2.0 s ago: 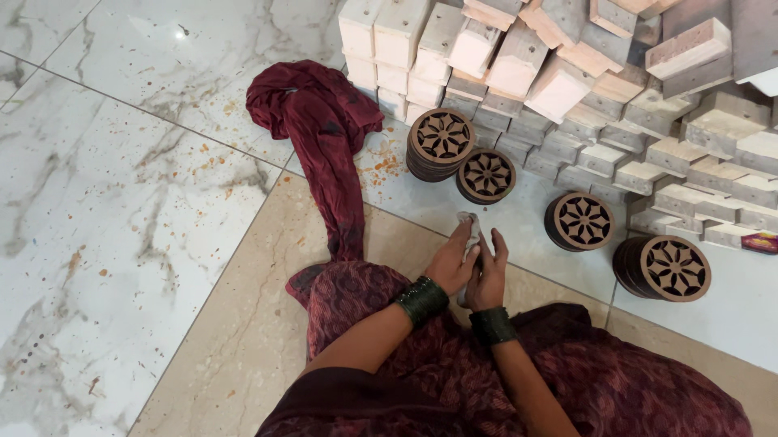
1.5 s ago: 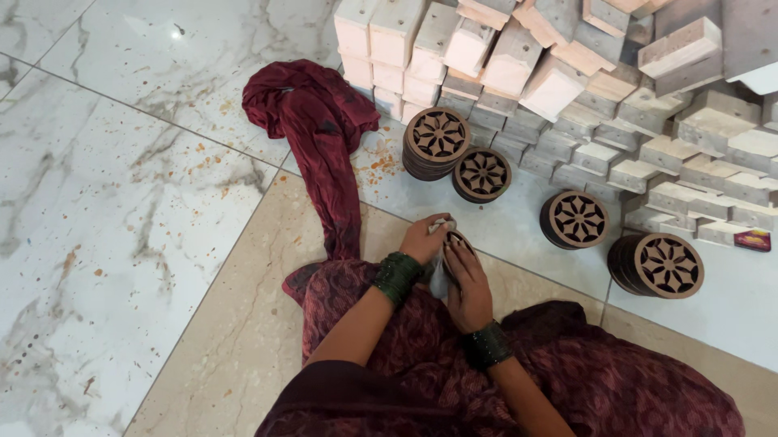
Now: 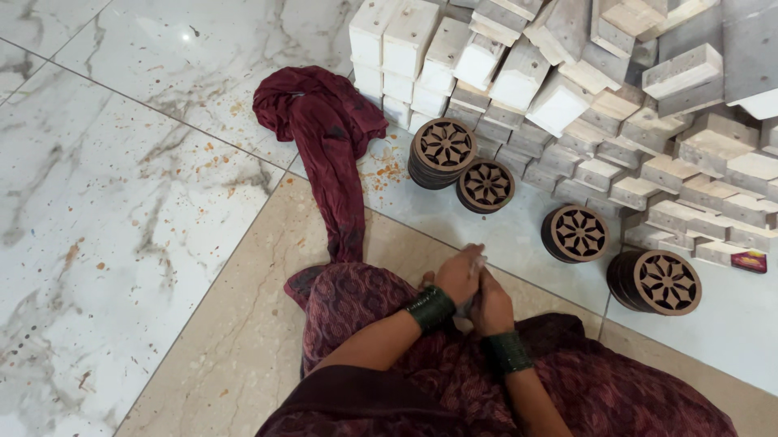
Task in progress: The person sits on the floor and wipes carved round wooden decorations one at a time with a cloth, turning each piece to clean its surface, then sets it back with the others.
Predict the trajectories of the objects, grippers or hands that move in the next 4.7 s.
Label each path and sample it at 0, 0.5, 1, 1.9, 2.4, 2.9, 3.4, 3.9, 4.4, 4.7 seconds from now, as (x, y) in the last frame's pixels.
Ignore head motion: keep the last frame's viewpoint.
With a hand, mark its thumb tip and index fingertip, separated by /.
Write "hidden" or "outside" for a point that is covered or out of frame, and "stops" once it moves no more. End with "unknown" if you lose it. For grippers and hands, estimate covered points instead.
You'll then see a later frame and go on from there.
small grey wiping cloth: (474, 272) (468, 270) (456, 269) (467, 272) (471, 260) (461, 273) (458, 279) (456, 274) (454, 271) (455, 260)
left hand: (480, 260)/(482, 245) (481, 253)/(486, 245) (463, 226)/(475, 227) (474, 252)/(480, 246) (474, 249)/(481, 243) (464, 239)/(476, 234) (458, 230)/(466, 237) (451, 225)/(465, 231) (448, 226)/(463, 232) (450, 233)/(459, 236)
right hand: (478, 289)/(478, 266) (481, 287)/(480, 262) (475, 292)/(470, 258) (477, 288)/(475, 257) (474, 284)/(474, 259) (472, 284)/(473, 257) (499, 279)/(495, 269) (489, 282)/(488, 266) (479, 286)/(478, 270) (475, 288)/(475, 272)

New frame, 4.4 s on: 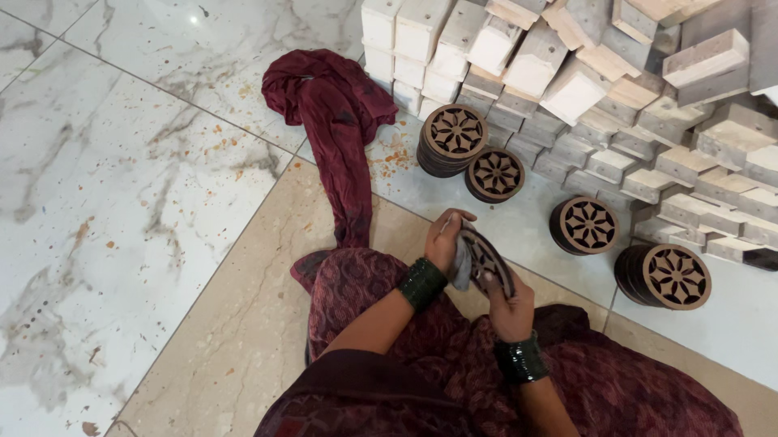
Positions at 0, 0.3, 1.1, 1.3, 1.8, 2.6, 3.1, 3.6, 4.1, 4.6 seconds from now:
carved round wooden disc: (487, 262) (484, 268) (487, 266) (484, 267) stops

